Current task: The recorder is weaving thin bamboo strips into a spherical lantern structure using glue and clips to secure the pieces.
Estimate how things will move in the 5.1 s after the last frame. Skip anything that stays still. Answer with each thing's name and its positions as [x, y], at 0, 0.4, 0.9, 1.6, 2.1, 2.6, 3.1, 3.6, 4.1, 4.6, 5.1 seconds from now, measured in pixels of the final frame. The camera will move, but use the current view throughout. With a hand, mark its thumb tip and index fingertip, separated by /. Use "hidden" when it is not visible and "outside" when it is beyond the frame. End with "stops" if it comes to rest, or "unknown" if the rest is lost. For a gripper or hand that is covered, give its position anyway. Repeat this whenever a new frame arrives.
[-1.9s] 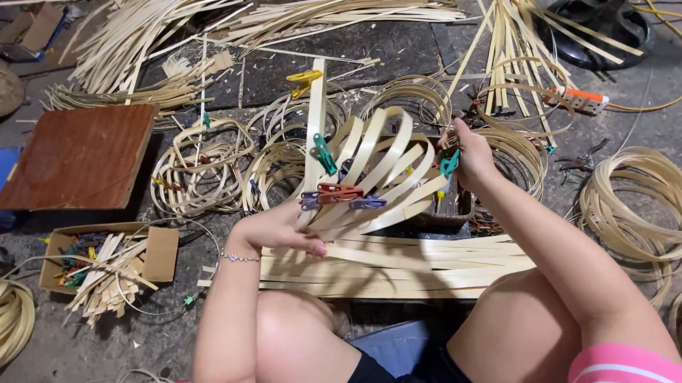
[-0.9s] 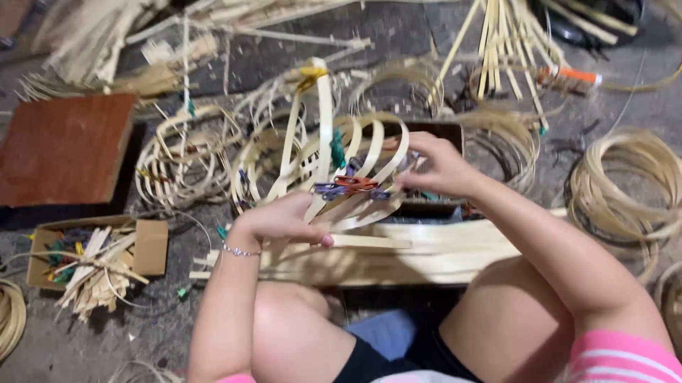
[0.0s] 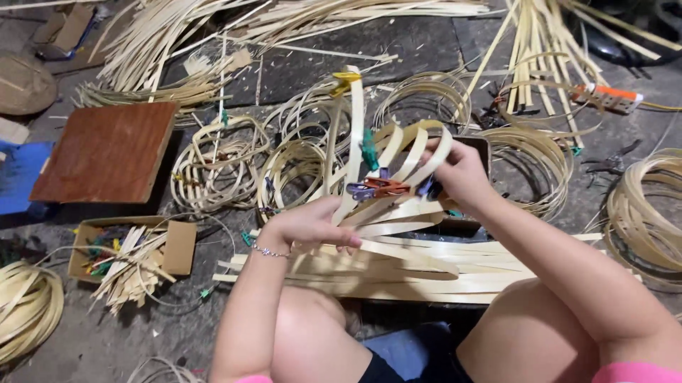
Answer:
bundle of bamboo hoops: [378, 176] [346, 178] [326, 176] [331, 194] [347, 198] [347, 201] [356, 219] [370, 255] [387, 274] [392, 267] [334, 174]
yellow clip: [344, 81] [298, 87] [355, 99] [382, 109] [389, 116] [378, 124] [422, 129] [427, 171] [426, 184] [447, 188] hidden
green clip: [369, 149] [325, 154] [372, 167] [385, 169] [388, 180] [379, 184] [406, 226] hidden hidden hidden hidden
orange-red clip: [386, 187] [346, 188] [391, 207] hidden hidden hidden hidden hidden hidden hidden hidden
left hand: [356, 242]/[359, 227] [325, 239]/[327, 220] [352, 252]/[361, 230] [364, 259]/[375, 233] [360, 262]/[369, 244] [352, 256]/[350, 251] [362, 285]/[367, 264] [340, 307]/[335, 292] [325, 335]/[325, 309] [334, 329]/[335, 307] [277, 222]/[279, 215]
right hand: [422, 159]/[416, 148] [458, 140]/[462, 136] [405, 206]/[410, 184] [387, 194]/[395, 194] [417, 178]/[418, 174] [419, 201]/[411, 181] [399, 221]/[389, 206] [435, 194]/[435, 162] [431, 215]/[452, 188] [446, 129]/[440, 171] [433, 184]/[444, 166]

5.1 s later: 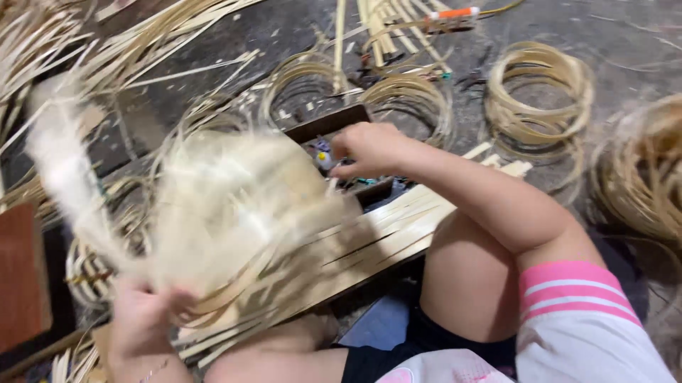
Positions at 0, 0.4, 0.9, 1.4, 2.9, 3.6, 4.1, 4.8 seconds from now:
bundle of bamboo hoops: [213, 218] [262, 162] [371, 88] [537, 104] [506, 96] [506, 96] [506, 96] hidden
bundle of bamboo hoops: [405, 112] [405, 112] [405, 112] [405, 112] [414, 98] [412, 64] [163, 178] [147, 342]
yellow clip: hidden hidden hidden hidden hidden hidden [242, 176] [178, 315]
orange-red clip: hidden hidden hidden hidden hidden hidden [315, 160] [207, 234]
left hand: [188, 288]/[192, 275] [181, 223]/[196, 202] [369, 224]/[368, 186] [323, 339]/[344, 325] [309, 333]/[326, 313] [325, 289]/[329, 265] [322, 258]/[307, 222] [285, 245]/[304, 210]
right hand: [332, 172]/[336, 149] [501, 44]/[507, 17] [410, 234]/[398, 225] [537, 158]/[537, 155] [447, 161]/[435, 150] [445, 155]/[436, 148] [356, 192]/[338, 175] [309, 202]/[306, 202]

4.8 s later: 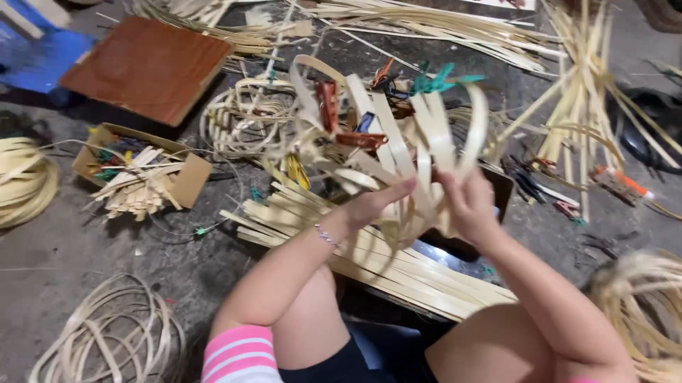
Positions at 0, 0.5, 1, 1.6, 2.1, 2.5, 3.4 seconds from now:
bundle of bamboo hoops: [389, 144] [368, 185] [419, 153] [392, 122] [408, 128] [434, 124] [414, 104]
yellow clip: [296, 170] [315, 188] [300, 161] [333, 199] [342, 215] [328, 199] [363, 209]
orange-red clip: [360, 139] [353, 117] [335, 109] [406, 155] [428, 204] [414, 181] [433, 219]
left hand: [413, 188]/[427, 182] [431, 178]/[442, 163] [405, 172]/[423, 145] [428, 186]/[432, 168] [404, 197]/[423, 188] [438, 214]/[432, 194] [370, 213]/[373, 196]
right hand: [446, 177]/[434, 178] [455, 174]/[441, 189] [436, 192]/[428, 182] [487, 155]/[460, 138] [510, 140]/[479, 145] [526, 138]/[507, 157] [455, 197]/[492, 135]

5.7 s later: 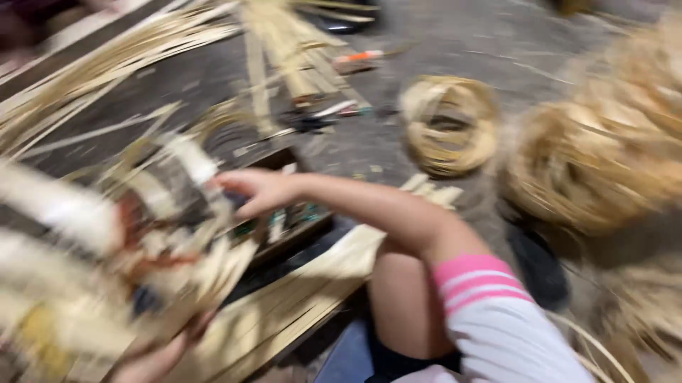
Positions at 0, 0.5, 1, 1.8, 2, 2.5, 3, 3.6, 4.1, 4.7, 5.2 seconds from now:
bundle of bamboo hoops: hidden [74, 256] [65, 273] [103, 242] [103, 233] [116, 251] [139, 285] [138, 293] [157, 291] [177, 299] [190, 295]
yellow clip: hidden outside [49, 351] [98, 316] [143, 301] [74, 295] [20, 286] [69, 257] [112, 229] [174, 226] [162, 213]
orange-red clip: hidden [144, 252] [171, 253] [220, 255] [239, 255] [224, 262] [206, 255] [200, 230] [232, 209] hidden hidden
right hand: [236, 220]/[199, 187] [225, 135]/[231, 161] [218, 208]/[220, 212] [208, 232]/[205, 236] [218, 224]/[213, 217] [239, 230]/[228, 222] [225, 248]/[224, 251] [215, 188]/[211, 200] [226, 231]/[232, 222] [247, 296]/[199, 258] [209, 267]/[190, 256]

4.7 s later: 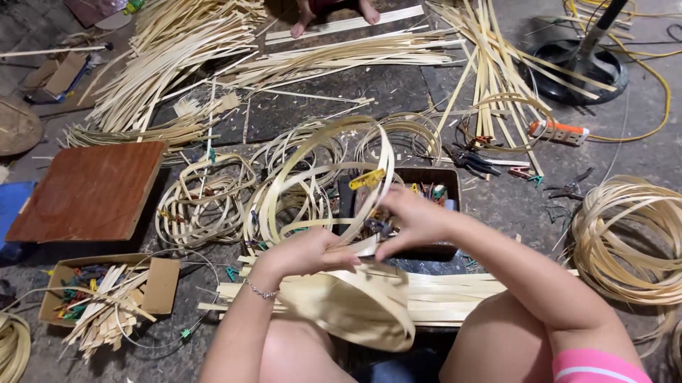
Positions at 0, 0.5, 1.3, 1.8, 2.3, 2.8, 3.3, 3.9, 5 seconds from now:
bundle of bamboo hoops: [336, 229] [345, 232] [333, 231] [336, 242] [339, 254] [329, 264] [355, 287] [355, 278] [596, 205]
yellow clip: [368, 180] [372, 166] [379, 179] [371, 177] [372, 181] [374, 203] [400, 243] [440, 192] hidden
left hand: [358, 262]/[348, 269] [353, 252]/[359, 239] [354, 264]/[349, 268] [352, 259]/[351, 262] [347, 258]/[340, 268] [340, 270]/[329, 282] [342, 317]/[342, 304] [322, 293]/[329, 281] [360, 246]/[377, 223]
right hand: [380, 264]/[364, 213] [368, 224]/[359, 207] [379, 247]/[369, 223] [372, 238]/[361, 212] [383, 229]/[373, 221] [416, 182]/[432, 170] [383, 213]/[380, 223] [432, 191]/[448, 183] [552, 264]/[522, 242]

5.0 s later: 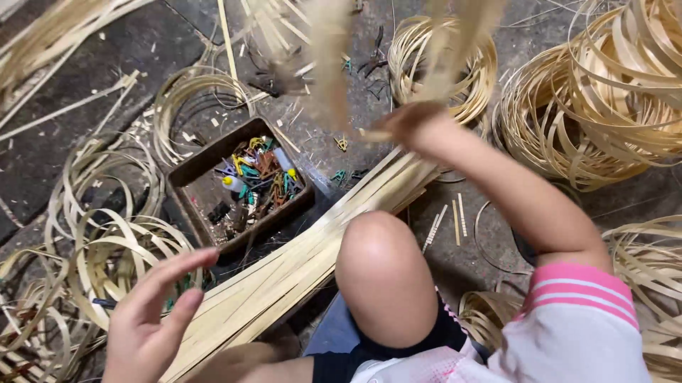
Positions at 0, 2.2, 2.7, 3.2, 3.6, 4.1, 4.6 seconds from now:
bundle of bamboo hoops: [133, 266] [177, 301] [11, 358] [10, 275] [97, 262] [124, 292] [57, 334]
left hand: [203, 295]/[203, 254] [233, 294]/[234, 295] [124, 302]/[96, 302] outside/[5, 308] outside/[63, 288] outside/[115, 288] outside
right hand: [403, 135]/[372, 130] [460, 142]/[459, 129] [437, 143]/[429, 131] [156, 341]/[87, 285] [173, 377]/[77, 312] [163, 277]/[162, 270] [195, 122]/[211, 130]

